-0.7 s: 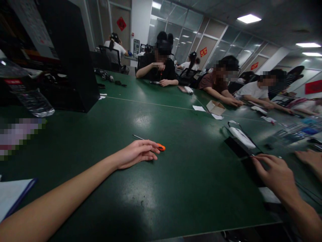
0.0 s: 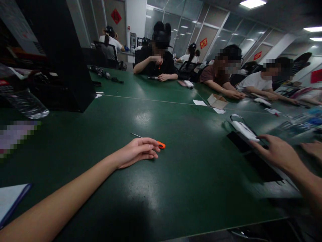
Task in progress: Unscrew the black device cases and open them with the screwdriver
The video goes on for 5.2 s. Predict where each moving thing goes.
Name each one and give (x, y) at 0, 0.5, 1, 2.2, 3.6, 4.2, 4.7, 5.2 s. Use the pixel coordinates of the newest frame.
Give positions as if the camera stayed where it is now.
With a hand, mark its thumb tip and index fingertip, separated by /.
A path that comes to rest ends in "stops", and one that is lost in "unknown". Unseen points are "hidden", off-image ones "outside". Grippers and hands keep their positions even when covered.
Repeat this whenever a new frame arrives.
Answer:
orange and black screwdriver: (159, 145) (159, 145) (159, 145) (175, 127) (175, 128) (178, 126) (181, 124) (184, 128)
black device case with circuit board: (238, 143) (196, 150) (153, 158) (155, 155) (155, 155) (155, 154) (153, 154) (152, 154)
flat black case lid: (240, 139) (197, 145) (153, 154) (155, 151) (155, 151) (155, 150) (153, 150) (151, 150)
left hand: (156, 147)/(160, 146) (157, 152)/(161, 146) (156, 162)/(160, 142) (159, 160)/(162, 148) (159, 160)/(162, 147) (156, 159)/(160, 145) (151, 162)/(161, 145) (152, 161)/(159, 146)
right hand: (254, 143)/(256, 142) (201, 151)/(197, 145) (164, 145)/(162, 141) (186, 128)/(187, 113) (165, 135)/(183, 111) (168, 133)/(184, 107) stops

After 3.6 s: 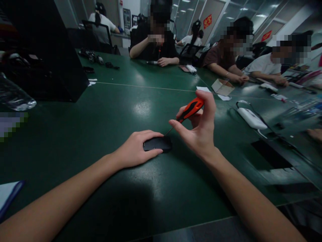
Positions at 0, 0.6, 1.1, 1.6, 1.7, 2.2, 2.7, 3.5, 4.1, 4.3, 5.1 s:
orange and black screwdriver: (187, 112) (188, 110) (189, 109) (190, 111) (190, 112) (194, 126) (182, 133) (186, 132) (179, 127) (180, 126) (185, 124)
black device case with circuit board: (158, 146) (157, 145) (155, 145) stops
flat black case lid: (157, 142) (157, 141) (155, 141) (153, 140) (154, 140) (151, 141) (150, 141) (152, 142) stops
left hand: (162, 151)/(165, 137) (159, 151)/(163, 135) (154, 153)/(163, 136) (155, 153)/(161, 137) (155, 152)/(161, 137) (155, 152)/(161, 141) (156, 153)/(161, 141) (156, 153)/(163, 142) (157, 153)/(162, 142) (157, 153)/(162, 142) (154, 151)/(161, 140)
right hand: (170, 123)/(193, 93) (173, 121)/(194, 89) (174, 120)/(192, 88) (175, 122)/(193, 88) (176, 121)/(194, 87) (171, 137)/(197, 98) (166, 143)/(187, 108) (168, 145)/(195, 109) (166, 140)/(185, 103) (166, 140)/(185, 103) (171, 133)/(190, 105)

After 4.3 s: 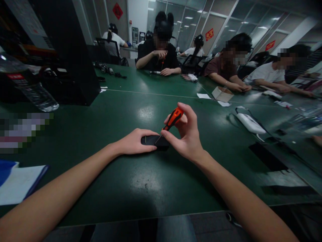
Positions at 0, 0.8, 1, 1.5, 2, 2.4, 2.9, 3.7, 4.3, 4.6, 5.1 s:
orange and black screwdriver: (172, 121) (176, 120) (191, 117) (191, 116) (189, 116) (188, 120) (194, 124) (174, 125) stops
left hand: (157, 149)/(162, 140) (154, 148)/(161, 138) (152, 144)/(158, 134) (160, 143)/(159, 134) (160, 144)/(159, 134) (159, 143)/(157, 134) (160, 142)/(157, 134) (160, 142)/(157, 133) (159, 140)/(157, 132) (158, 142)/(156, 132) (156, 143)/(155, 133)
right hand: (163, 135)/(177, 105) (167, 130)/(181, 107) (179, 122)/(197, 105) (183, 117)/(197, 103) (184, 115)/(197, 102) (185, 115)/(195, 109) (186, 123)/(204, 112) (172, 120)/(178, 117) (174, 119)/(181, 118) stops

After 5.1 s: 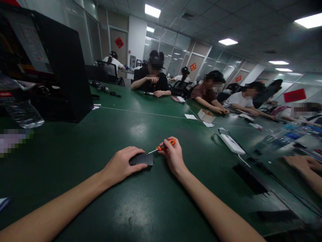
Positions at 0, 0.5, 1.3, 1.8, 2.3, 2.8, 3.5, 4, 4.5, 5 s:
orange and black screwdriver: (164, 145) (154, 152) (152, 154) (153, 155) stops
black device case with circuit board: (142, 162) (141, 162) (139, 161) (137, 161) (187, 129) (217, 149) (221, 153) stops
flat black case lid: (142, 159) (140, 158) (136, 147) (124, 135) (134, 140) (136, 145) (149, 151) (190, 150) (221, 149) (219, 149)
left hand: (145, 166)/(145, 154) (143, 165)/(144, 152) (139, 148)/(139, 146) (120, 127)/(131, 134) (135, 144)/(135, 135) (131, 148)/(135, 136) (141, 155)/(144, 144) (142, 154)/(145, 149) (143, 154)/(145, 151) (142, 154)/(145, 152)
right hand: (164, 139)/(169, 139) (154, 155)/(154, 152) (154, 157)/(153, 156) (142, 165)/(138, 150) (188, 136)/(191, 123) (211, 142)/(214, 135) (162, 152)/(151, 147) unknown

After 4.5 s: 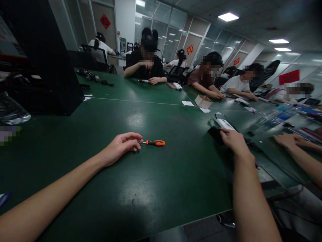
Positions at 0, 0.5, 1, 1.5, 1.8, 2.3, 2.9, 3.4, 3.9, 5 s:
orange and black screwdriver: (153, 143) (153, 143) (153, 143) (153, 143) (153, 143) (153, 143) (153, 143) (153, 143) (154, 139) (170, 135)
black device case with circuit board: (242, 159) (242, 159) (242, 159) (242, 159) (242, 159) (242, 159) (222, 162) (131, 170) (140, 166) (135, 165)
flat black case lid: (243, 156) (243, 156) (243, 156) (243, 156) (243, 156) (243, 156) (222, 157) (132, 164) (139, 160) (134, 160)
left hand: (140, 142)/(142, 139) (140, 143)/(143, 141) (140, 143)/(143, 142) (140, 144)/(143, 142) (140, 144)/(143, 142) (139, 144)/(143, 143) (140, 145)/(144, 144) (141, 153)/(148, 142) (141, 172)/(152, 153) (143, 168)/(153, 152)

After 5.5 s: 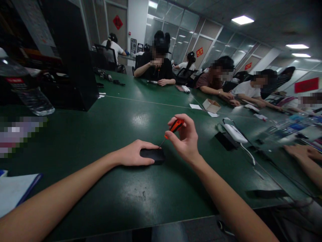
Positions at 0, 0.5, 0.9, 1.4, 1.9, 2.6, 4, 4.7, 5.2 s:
orange and black screwdriver: (174, 128) (174, 126) (177, 124) (177, 124) (173, 131) (170, 131) (184, 125) (179, 127) (170, 131)
black device case with circuit board: (153, 159) (155, 153) (155, 150) (155, 151) (155, 151) (155, 153) (151, 150) stops
flat black case lid: (153, 154) (155, 149) (155, 146) (155, 148) (154, 147) (155, 149) (151, 146) stops
left hand: (154, 163)/(163, 150) (158, 157)/(161, 147) (157, 156)/(160, 144) (155, 155)/(160, 143) (156, 155)/(160, 144) (157, 157)/(162, 145) (153, 153)/(157, 141) (156, 151)/(155, 144) (155, 151)/(155, 143)
right hand: (168, 131)/(173, 116) (168, 132)/(175, 113) (170, 130)/(181, 108) (169, 131)/(182, 110) (165, 139)/(179, 116) (164, 143)/(175, 119) (179, 125)/(190, 113) (174, 125)/(182, 117) (166, 127)/(171, 123)

